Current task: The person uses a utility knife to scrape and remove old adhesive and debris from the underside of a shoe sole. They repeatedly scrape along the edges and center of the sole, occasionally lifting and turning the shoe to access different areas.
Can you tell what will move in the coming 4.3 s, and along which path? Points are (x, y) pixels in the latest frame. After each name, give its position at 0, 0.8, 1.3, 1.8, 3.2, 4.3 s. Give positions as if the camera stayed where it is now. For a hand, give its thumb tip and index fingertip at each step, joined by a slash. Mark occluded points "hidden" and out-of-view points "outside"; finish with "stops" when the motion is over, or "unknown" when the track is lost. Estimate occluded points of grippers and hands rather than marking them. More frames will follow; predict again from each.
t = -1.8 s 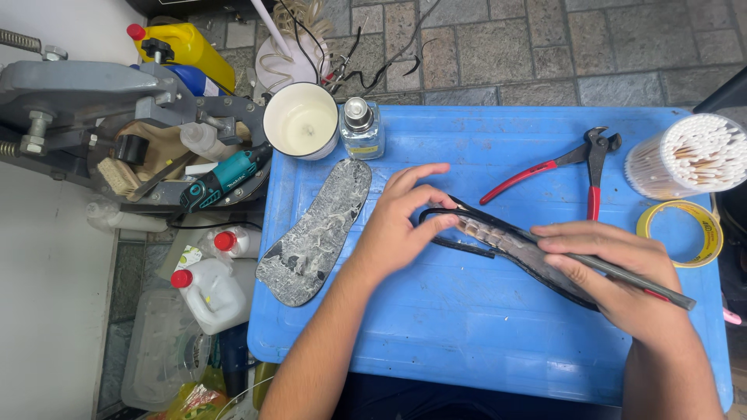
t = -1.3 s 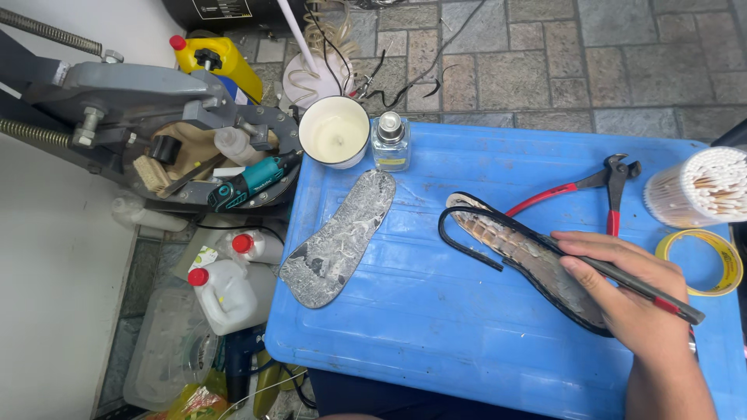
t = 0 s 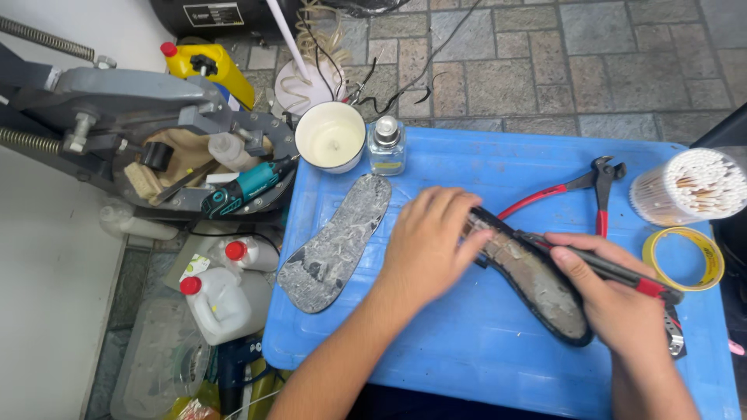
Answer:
tan shoe sole with black edge strip: (522, 268) (483, 286) (470, 289) stops
grey and red utility knife: (601, 266) (567, 270) (562, 263) (560, 275) (566, 291) (558, 258)
left hand: (492, 245)/(485, 216) (489, 229)/(492, 210) (488, 243)/(477, 221) (489, 240)/(464, 225) (488, 233)/(465, 222) (483, 228)/(461, 218)
right hand: (559, 255)/(555, 239) (551, 250)/(536, 236) (537, 242)/(528, 233) (536, 253)/(525, 244) (542, 267)/(529, 267) (535, 236)/(521, 230)

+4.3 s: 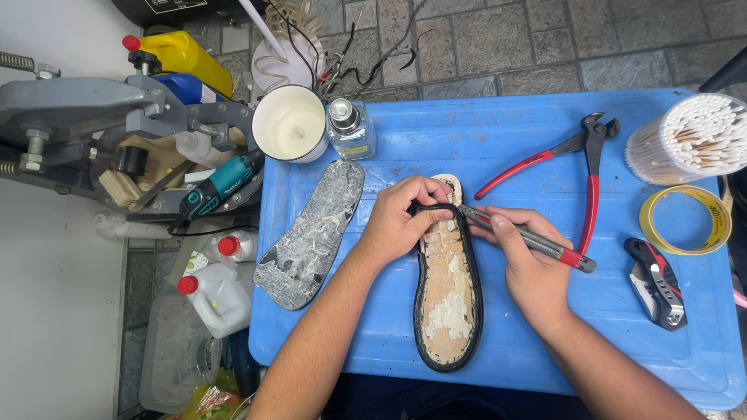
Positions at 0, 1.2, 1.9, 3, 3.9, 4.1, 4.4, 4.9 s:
grey and red utility knife: (529, 239) (540, 282) (534, 243) (534, 260) (553, 296) (583, 289) (572, 288) (533, 242)
left hand: (451, 214)/(426, 206) (457, 211)/(432, 205) (451, 214)/(433, 205) (455, 209)/(442, 199) (455, 208)/(438, 199) (455, 219)/(445, 192) (459, 238)/(444, 210) (441, 223)/(434, 215)
right hand: (503, 218)/(490, 213) (517, 259)/(502, 259) (511, 221)/(499, 217) (511, 238)/(499, 238) (524, 272)/(513, 272) (570, 263)/(545, 254) (551, 262)/(534, 254) (533, 239)/(518, 227)

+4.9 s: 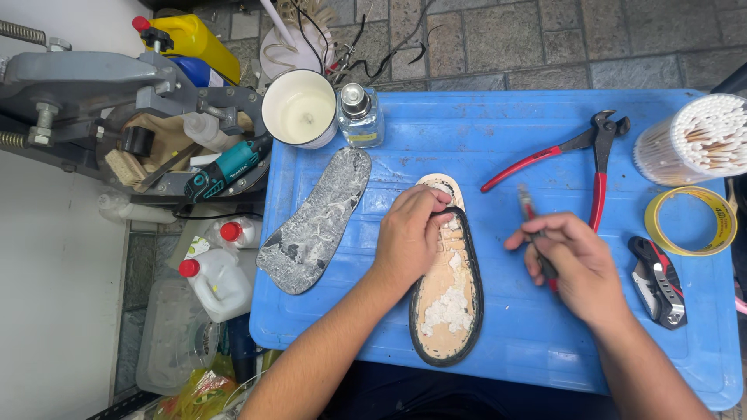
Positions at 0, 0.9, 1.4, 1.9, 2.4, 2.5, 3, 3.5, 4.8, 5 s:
tan shoe sole with black edge strip: (446, 271) (443, 266) (442, 264) (449, 282) (438, 253) (439, 252) (445, 253) stops
grey and red utility knife: (538, 237) (507, 217) (500, 232) (504, 250) (502, 243) (503, 243) (505, 246) (503, 261) (522, 272) (520, 240)
left hand: (447, 214)/(441, 205) (448, 226)/(444, 213) (447, 217)/(443, 209) (477, 198)/(437, 207) (464, 174)/(451, 188) (466, 174)/(451, 186) (476, 178)/(456, 187) stops
right hand: (538, 234)/(523, 221) (489, 222)/(483, 210) (489, 236)/(486, 218) (482, 253)/(478, 226) (488, 236)/(481, 214) (489, 235)/(479, 211) (483, 238)/(483, 216) (484, 253)/(488, 229) (507, 273)/(502, 245) (500, 236)/(492, 211)

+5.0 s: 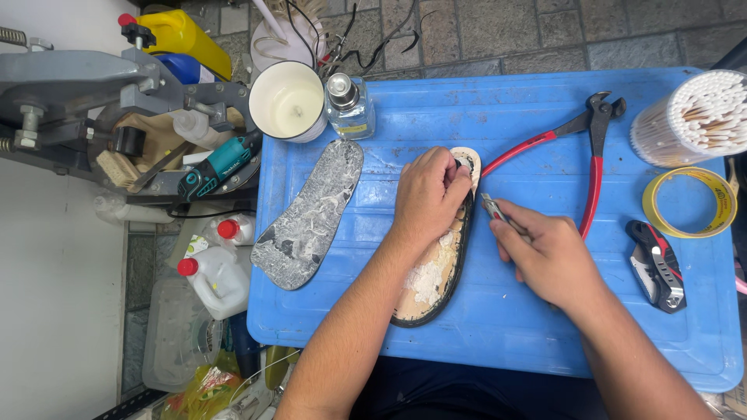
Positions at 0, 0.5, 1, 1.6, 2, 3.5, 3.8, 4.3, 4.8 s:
grey and red utility knife: (516, 230) (507, 224) (498, 252) (495, 279) (513, 236) (500, 249) (495, 266) (514, 270) (508, 232)
right hand: (495, 227)/(487, 202) (483, 220)/(477, 207) (478, 247)/(479, 222) (476, 271)/(481, 244) (497, 238)/(492, 214) (480, 245)/(477, 222) (474, 263)/(473, 238) (503, 267)/(500, 243) (488, 222)/(483, 204)

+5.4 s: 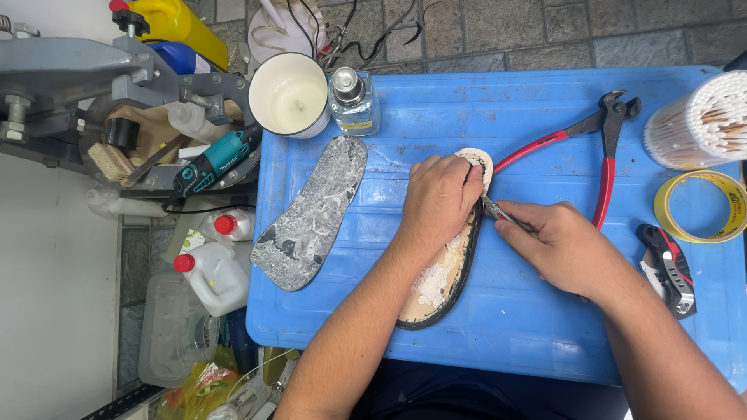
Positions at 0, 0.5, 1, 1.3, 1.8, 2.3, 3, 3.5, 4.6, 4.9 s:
grey and red utility knife: (517, 226) (513, 254) (510, 277) (512, 280) (520, 234) (516, 231) (504, 276) (507, 284) (504, 228) (503, 236)
left hand: (482, 172)/(465, 186) (481, 173)/(465, 185) (482, 173)/(458, 192) (480, 176)/(460, 173) (474, 171)/(468, 171) (473, 176)/(469, 174) (472, 175)/(465, 174) (467, 174)/(457, 169) (470, 177)/(466, 174) (471, 179)/(466, 176)
right hand: (494, 225)/(486, 208) (492, 254)/(486, 234) (487, 271)/(488, 244) (494, 274)/(483, 251) (506, 233)/(498, 210) (494, 226)/(490, 214) (484, 274)/(481, 248) (485, 275)/(483, 250) (486, 223)/(484, 215) (484, 233)/(489, 227)

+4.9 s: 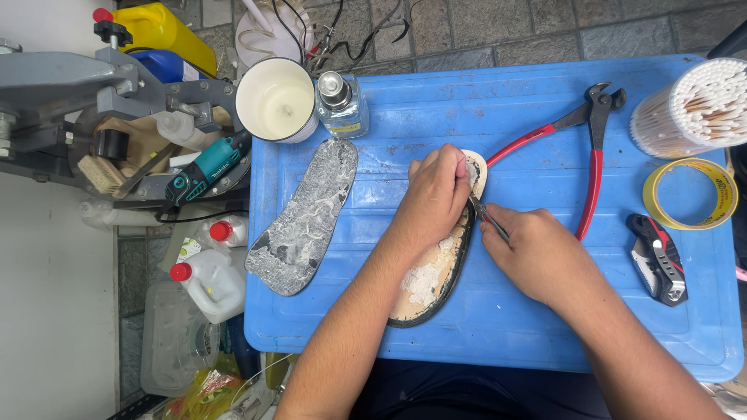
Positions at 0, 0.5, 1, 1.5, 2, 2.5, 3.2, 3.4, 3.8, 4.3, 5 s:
tan shoe sole with black edge strip: (442, 246) (443, 249) (441, 246) (442, 247) (444, 248) (447, 242) (452, 250) (449, 241) (468, 234) (473, 239) (463, 219)
grey and red utility knife: (500, 231) (518, 266) (497, 218) (497, 244) (527, 252) (507, 219) (511, 217) (514, 218) (537, 216) stops
left hand: (465, 175)/(460, 173) (465, 172)/(457, 169) (466, 171)/(460, 171) (463, 175)/(456, 171) (459, 177)/(451, 175) (444, 181)/(426, 182) (430, 207)/(415, 208) (423, 212)/(430, 194) (486, 271)/(473, 207) (496, 268)/(471, 228) (485, 225)/(454, 206)
right hand: (481, 229)/(485, 223) (496, 260)/(494, 234) (481, 215)/(486, 219) (478, 242)/(476, 236) (513, 215)/(490, 224) (470, 192)/(493, 200) (483, 184)/(503, 191) (484, 188)/(506, 198) (500, 189)/(533, 204) (491, 192)/(527, 205) (506, 194)/(526, 204)

